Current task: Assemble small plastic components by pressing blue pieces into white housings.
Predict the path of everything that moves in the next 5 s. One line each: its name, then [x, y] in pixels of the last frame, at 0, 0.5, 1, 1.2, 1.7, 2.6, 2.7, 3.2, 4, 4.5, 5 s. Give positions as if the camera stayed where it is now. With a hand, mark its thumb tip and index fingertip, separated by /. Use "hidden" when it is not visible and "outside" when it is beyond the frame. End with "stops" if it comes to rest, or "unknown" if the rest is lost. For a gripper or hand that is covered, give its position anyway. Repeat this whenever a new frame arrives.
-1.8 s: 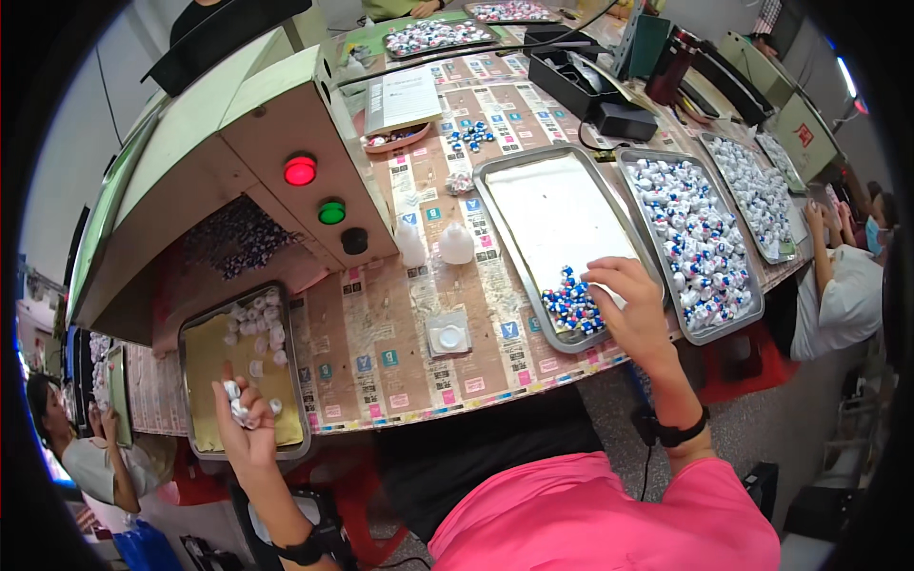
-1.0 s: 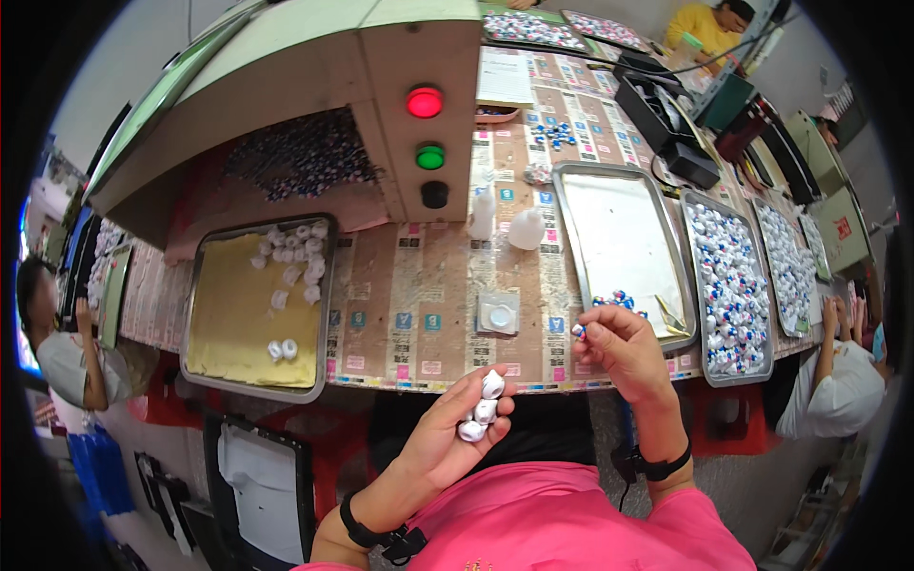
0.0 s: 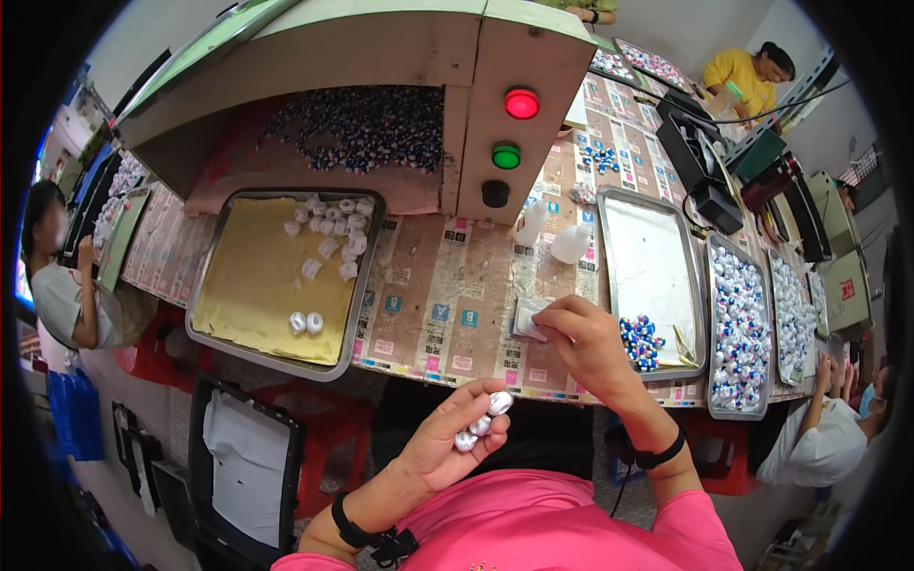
handful of white housings: [481, 423] [485, 421] [490, 415] [488, 414] [496, 411] [513, 419] [529, 421] [507, 438] [514, 441] [507, 403] [504, 408]
small blue plastic piece: [556, 331] [544, 328] [542, 357] [530, 393] [530, 408] [554, 419] [586, 416] [746, 324] hidden hidden hidden
small blue plastic piece: hidden hidden hidden hidden hidden hidden hidden hidden [644, 322] [597, 366] [569, 345]
left hand: [486, 398]/[500, 382] [480, 393]/[505, 384] [492, 394]/[509, 377] [498, 400]/[511, 378] [518, 413]/[525, 393] [538, 435]/[541, 405] [538, 430]/[543, 402] [520, 421]/[523, 413] [518, 421]/[534, 415] [510, 401]/[523, 373] [501, 400]/[519, 380]
right hand: [551, 327]/[544, 318] [562, 333]/[555, 323] [560, 363]/[556, 350] [543, 399]/[540, 382] [538, 416]/[540, 403] [571, 425]/[572, 411] [604, 417]/[603, 406] [748, 332]/[755, 323] [653, 332]/[653, 319] [607, 376]/[603, 361] [577, 356]/[574, 338]

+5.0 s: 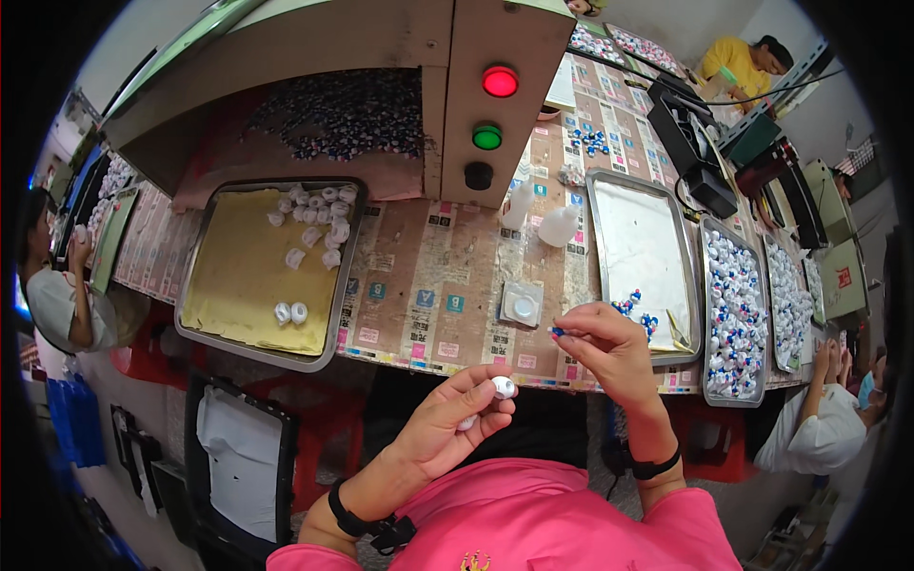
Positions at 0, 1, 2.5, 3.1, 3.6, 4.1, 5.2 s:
handful of white housings: [491, 397] [487, 397] [472, 416] [494, 407] [490, 403] [495, 389] [483, 391]
small blue plastic piece: [557, 331] [536, 317] [703, 305] hidden hidden hidden hidden
small blue plastic piece: hidden hidden hidden hidden [627, 311] [555, 347] [534, 312]
left hand: [487, 389]/[506, 367] [482, 390]/[498, 378] [485, 414]/[494, 387] [494, 403]/[505, 386] [491, 402]/[502, 378] [494, 384]/[507, 362] [483, 387]/[494, 366]
right hand: [566, 342]/[562, 323] [551, 322]/[544, 312] [706, 320]/[710, 312] [665, 318]/[666, 308] [634, 316]/[628, 301] [569, 358]/[561, 338] [544, 322]/[542, 309]

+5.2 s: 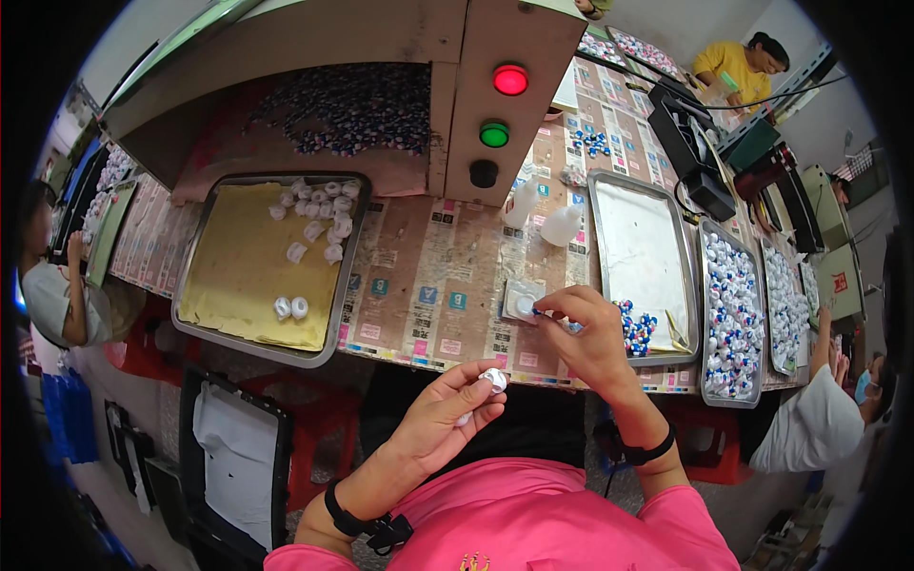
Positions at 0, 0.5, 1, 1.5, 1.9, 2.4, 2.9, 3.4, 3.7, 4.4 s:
handful of white housings: [486, 388] [492, 386] [506, 396] [475, 428] [501, 404] [515, 395] [507, 386] [497, 377] stops
small blue plastic piece: [537, 310] [529, 368] [523, 393] [595, 363] [752, 350] hidden hidden hidden hidden hidden
small blue plastic piece: hidden hidden hidden hidden hidden hidden [630, 329] [557, 318] [530, 304] [534, 308]
left hand: [486, 384]/[496, 363] [490, 383]/[503, 360] [504, 402]/[514, 377] [494, 393]/[508, 372] [505, 407]/[515, 390] [509, 390]/[526, 375] [497, 384]/[509, 367] [495, 383]/[503, 359] stops
right hand: [547, 319]/[545, 307] [541, 374]/[539, 359] [533, 402]/[531, 388] [610, 374]/[612, 361] [754, 351]/[759, 347] [663, 330]/[664, 323] [642, 333]/[633, 319] [568, 327]/[562, 308] [542, 311]/[537, 300] [550, 315]/[543, 303]

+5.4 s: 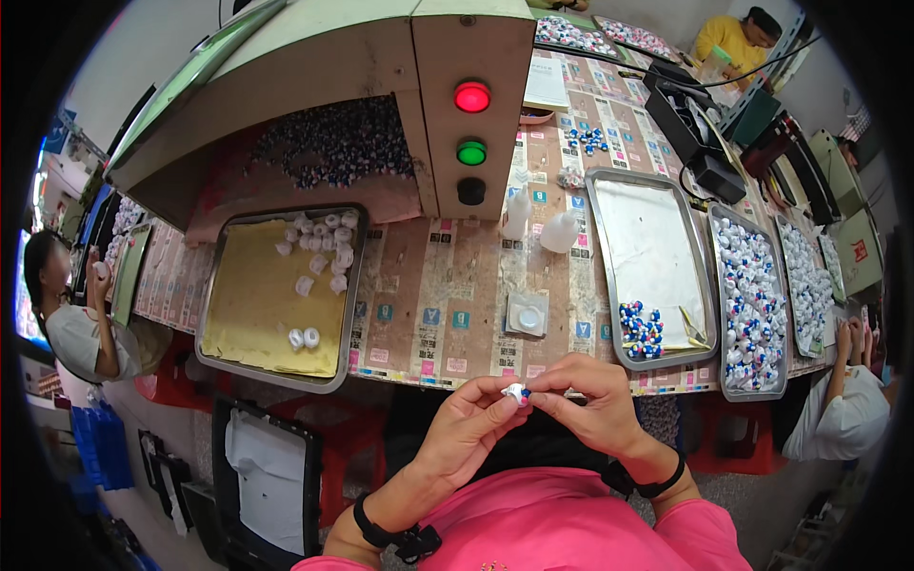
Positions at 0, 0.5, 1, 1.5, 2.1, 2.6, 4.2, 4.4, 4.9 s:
handful of white housings: [513, 393] [512, 406] [524, 415] [743, 316] hidden hidden hidden hidden hidden
small blue plastic piece: [526, 393] [527, 407] [539, 417] [748, 319] hidden hidden hidden hidden hidden
handful of white housings: hidden hidden hidden hidden [319, 272] [315, 290] [478, 416] stops
small blue plastic piece: hidden hidden hidden hidden hidden hidden [557, 329] [536, 317] [537, 320]
left hand: [508, 400]/[515, 381] [513, 418]/[513, 391] [527, 431]/[527, 402] [360, 356]/[334, 305] [340, 289]/[331, 254] [325, 297]/[322, 279] [480, 394]/[497, 374] [477, 401]/[488, 383] [478, 403]/[492, 380]
right hand: [541, 398]/[537, 382] [539, 413]/[536, 399] [550, 423]/[547, 407] [746, 325]/[751, 312] [780, 320]/[784, 310] [690, 354]/[692, 343] [569, 338]/[564, 321] [546, 323]/[542, 311] [553, 325]/[545, 314]

